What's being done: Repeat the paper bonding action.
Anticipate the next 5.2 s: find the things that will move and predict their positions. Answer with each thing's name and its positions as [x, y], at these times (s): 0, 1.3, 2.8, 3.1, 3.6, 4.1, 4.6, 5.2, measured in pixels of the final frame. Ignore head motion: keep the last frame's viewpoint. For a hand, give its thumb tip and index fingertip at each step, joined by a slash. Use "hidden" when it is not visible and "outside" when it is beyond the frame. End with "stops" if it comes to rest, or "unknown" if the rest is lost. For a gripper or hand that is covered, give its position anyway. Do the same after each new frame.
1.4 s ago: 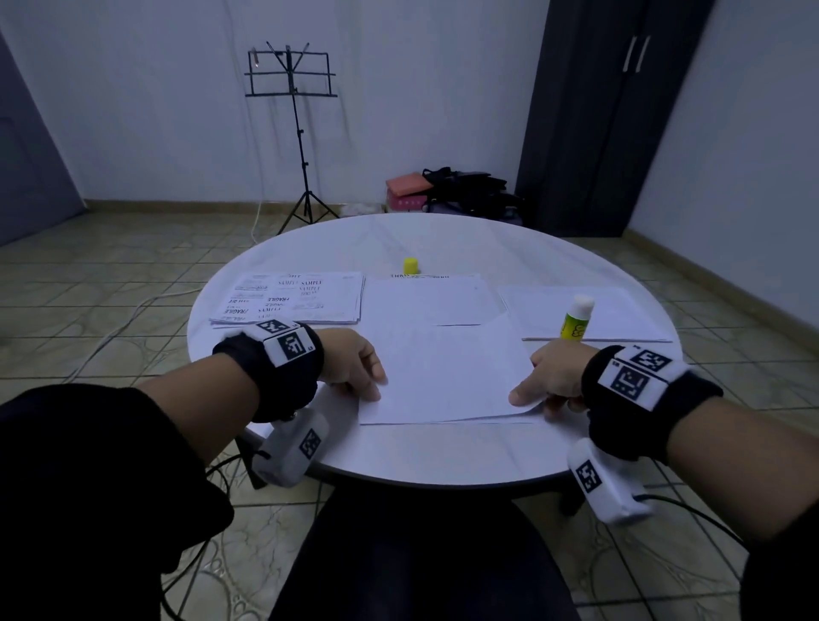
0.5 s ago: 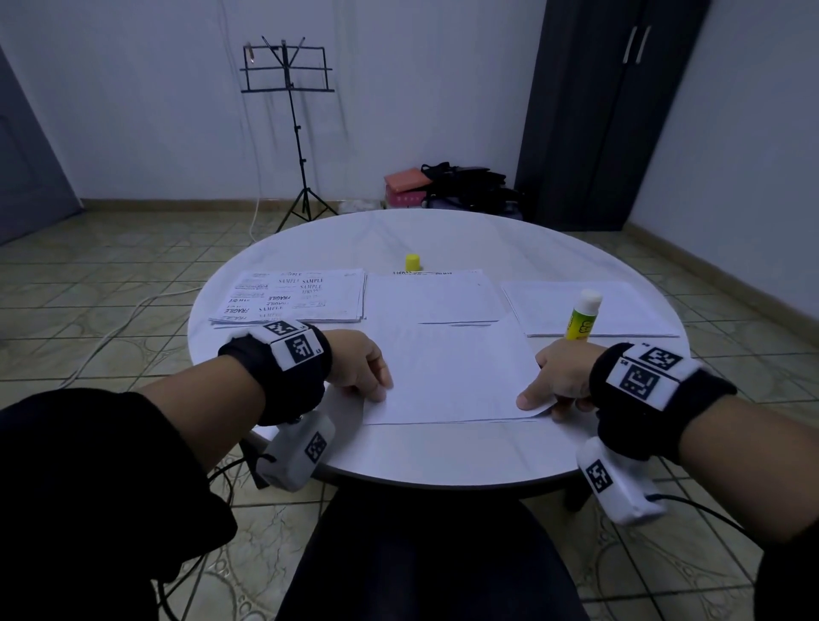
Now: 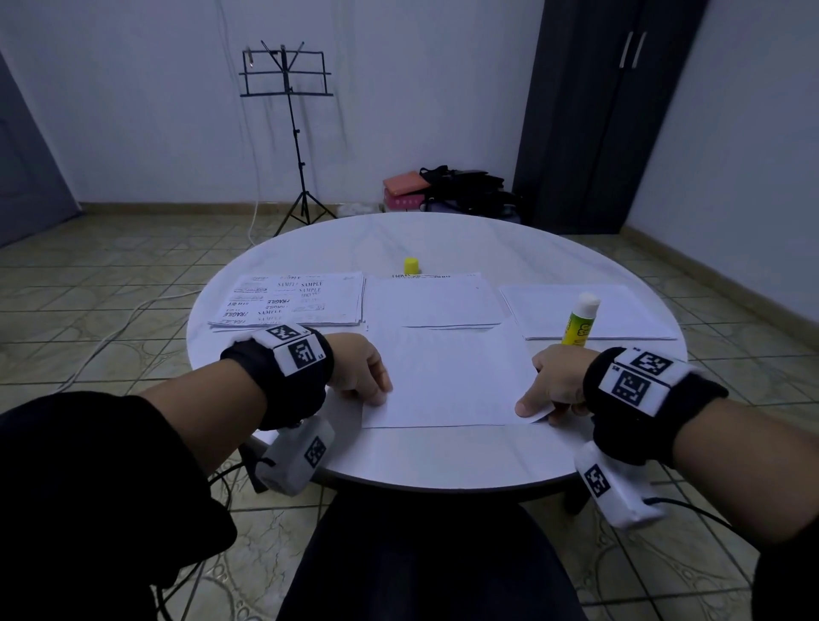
blank white paper sheet: [448, 376] [460, 382] [455, 386] [453, 382] [442, 335] [428, 293] [424, 300] [446, 293]
left hand: [382, 400]/[386, 391] [384, 427]/[388, 344] [380, 429]/[383, 336] [405, 382]/[384, 314] [368, 356]/[387, 333] [383, 302]/[379, 282] [388, 316]/[384, 298] [257, 309]/[254, 285]
right hand: [521, 414]/[531, 396] [539, 415]/[531, 372] [542, 432]/[495, 342] [545, 433]/[503, 345] [498, 373]/[502, 360] [475, 294]/[481, 292] [473, 313]/[480, 312] [339, 303]/[351, 310]

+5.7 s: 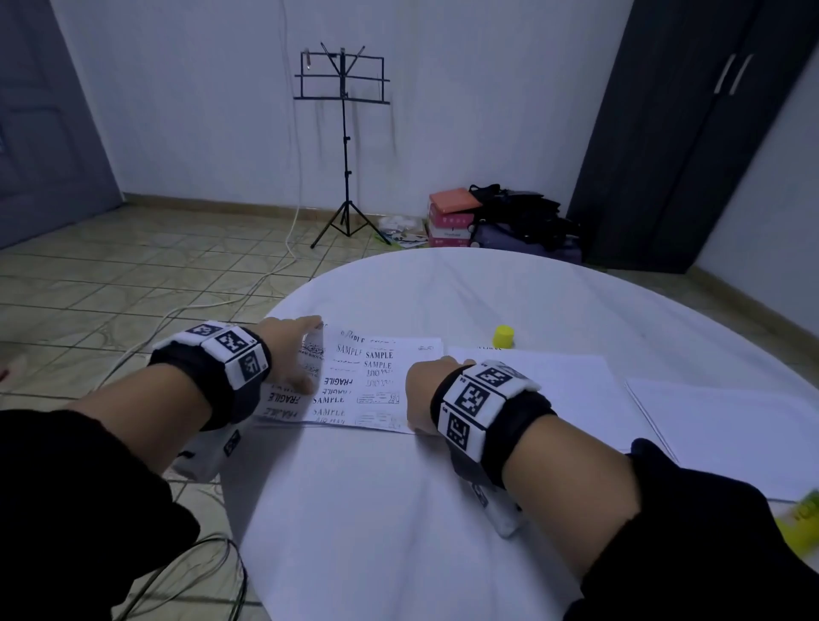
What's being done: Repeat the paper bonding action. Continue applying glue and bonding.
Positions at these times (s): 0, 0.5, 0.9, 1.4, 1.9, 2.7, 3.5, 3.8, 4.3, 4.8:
printed sheet with FRAGILE and SAMPLE stamps: [352, 380] [352, 382] [342, 373] [349, 366] [438, 413] outside outside stops
yellow glue stick: [801, 525] [801, 525] [801, 525] [801, 525] [801, 525] [801, 525] [613, 473] [522, 452] [647, 464] [589, 510]
left hand: [314, 391]/[316, 315] [297, 374]/[287, 380] [289, 366]/[288, 370] [287, 368]/[290, 380] [357, 402]/[352, 373] outside/[516, 519] outside/[503, 540] outside/[507, 532] outside/[505, 525] outside/[489, 508]
right hand: [426, 402]/[430, 405] [406, 416]/[415, 408] [370, 411]/[401, 384] [423, 376]/[409, 375] [545, 403]/[507, 389] outside [574, 454]/[606, 460] [484, 429]/[530, 445] [611, 446]/[660, 460] [541, 488]/[602, 503]

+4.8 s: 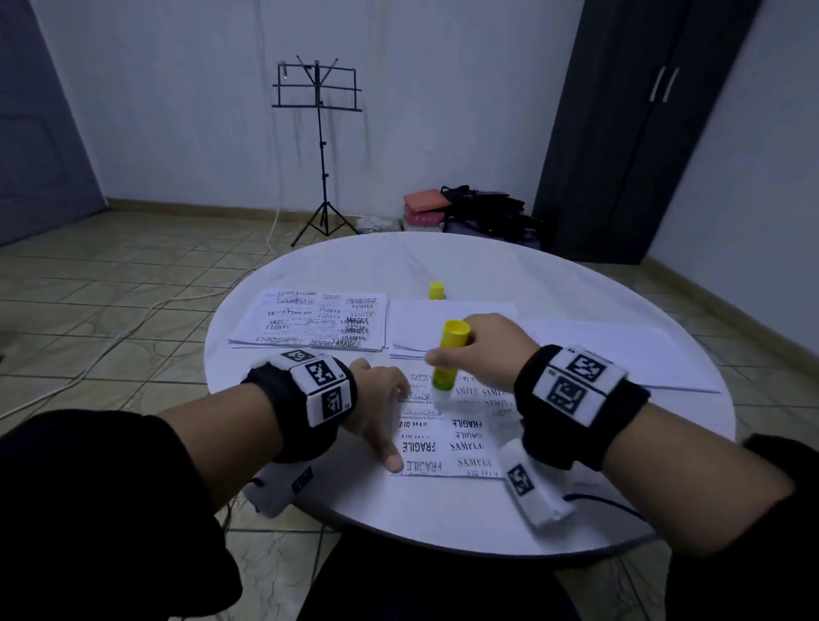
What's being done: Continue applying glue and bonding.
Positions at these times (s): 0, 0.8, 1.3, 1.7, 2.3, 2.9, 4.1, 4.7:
yellow glue stick: [449, 359] [533, 431] [568, 368] [584, 411] [594, 356] [607, 368] stops
left hand: [406, 463]/[404, 390] [399, 474]/[415, 387] [399, 471]/[416, 384] [396, 473]/[414, 384] [399, 472]/[414, 362] [410, 469]/[406, 389] [273, 325]/[262, 274] [273, 310]/[256, 308]
right hand: [423, 352]/[460, 357] [505, 428]/[533, 423] [541, 360]/[572, 367] [554, 401]/[591, 405] [584, 366]/[586, 347] [587, 417]/[612, 408] [337, 365]/[360, 344] [334, 363]/[352, 334]

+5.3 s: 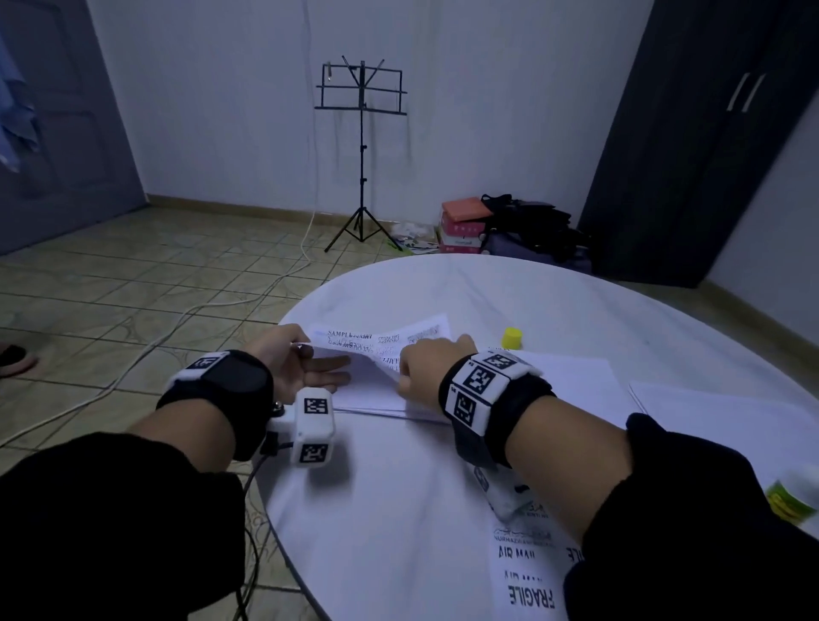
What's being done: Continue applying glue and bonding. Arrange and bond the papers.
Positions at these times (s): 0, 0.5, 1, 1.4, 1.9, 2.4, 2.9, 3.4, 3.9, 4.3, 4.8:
densely printed SAMPLE sheet: [376, 346] [380, 349] [395, 348] [438, 345] [599, 489] [681, 610] [678, 615] outside outside outside outside
left hand: [312, 353]/[305, 348] [311, 352]/[306, 349] [325, 349]/[324, 353] [353, 355]/[355, 363] [468, 492]/[471, 423] [514, 591]/[523, 564] [519, 605]/[525, 563] [518, 610]/[521, 559] [516, 604]/[519, 557] [516, 615]/[511, 513] [508, 601]/[505, 486]
right hand: [403, 374]/[409, 374] [453, 362]/[446, 363] [468, 330]/[458, 332] [511, 344]/[502, 326] [696, 561]/[723, 553] outside outside outside outside outside/[767, 592] outside/[520, 528]

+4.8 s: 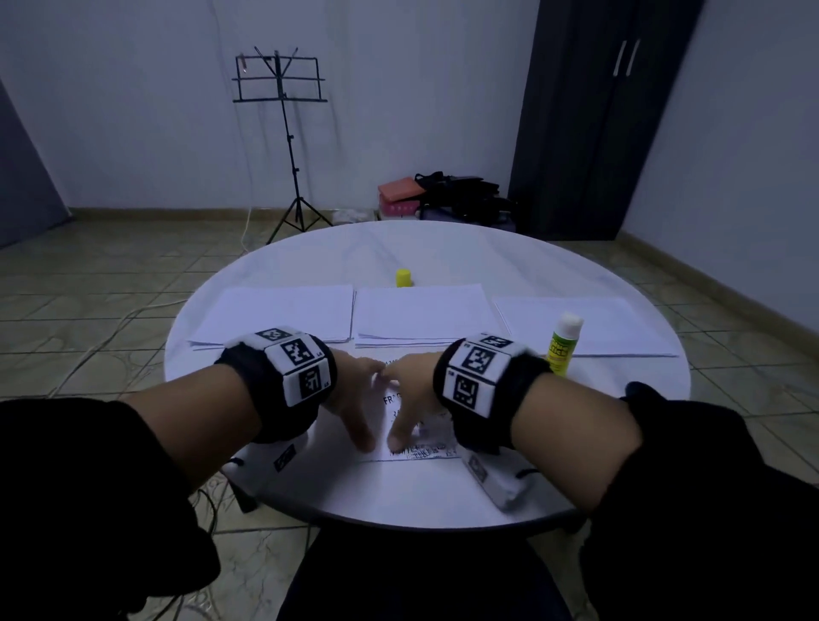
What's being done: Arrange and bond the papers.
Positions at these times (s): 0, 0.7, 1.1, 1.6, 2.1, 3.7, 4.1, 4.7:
densely printed SAMPLE sheet: [429, 423] [429, 423] [429, 423] [443, 410] [415, 324] [369, 300] stops
left hand: [371, 444]/[381, 377] [368, 446]/[381, 365] [370, 446]/[378, 367] [356, 403]/[370, 365] [346, 338]/[355, 319] [505, 342]/[489, 332] [522, 330]/[505, 284] [525, 332]/[526, 270]
right hand: [389, 447]/[385, 399] [546, 450]/[504, 387] [546, 456]/[512, 392] [542, 453]/[502, 386] [469, 357]/[476, 363] [583, 434]/[593, 432] [615, 359]/[618, 348] [597, 365]/[609, 354]

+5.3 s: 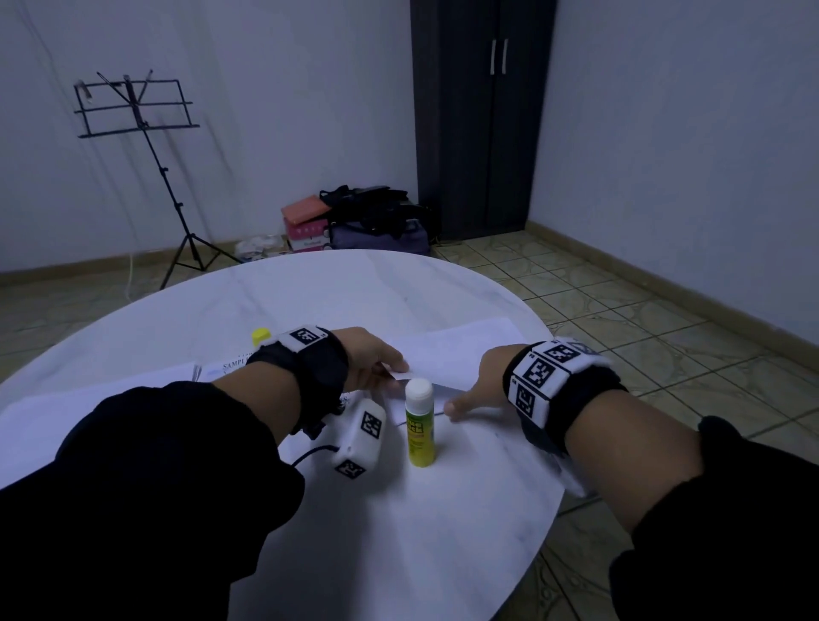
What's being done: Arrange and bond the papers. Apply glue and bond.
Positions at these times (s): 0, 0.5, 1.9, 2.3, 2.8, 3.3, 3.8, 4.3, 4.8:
yellow glue stick: [420, 423] [420, 423] [256, 423] [168, 469] [339, 432] [72, 597] [266, 592] [343, 438] [404, 566]
blank white paper sheet: [454, 356] [437, 350] [202, 612] stops
left hand: [399, 373]/[404, 368] [374, 362]/[379, 351] outside/[217, 533] [191, 616]/[214, 535] [182, 620]/[212, 515] outside/[174, 550] outside/[222, 487] outside/[223, 510] outside/[223, 503]
right hand: [444, 411]/[494, 395] [468, 385]/[488, 361] [249, 428]/[279, 413] [174, 457]/[203, 445] [333, 427]/[355, 416] [94, 579]/[126, 570] [260, 591]/[293, 549] [331, 426]/[367, 428] [406, 571]/[417, 532]

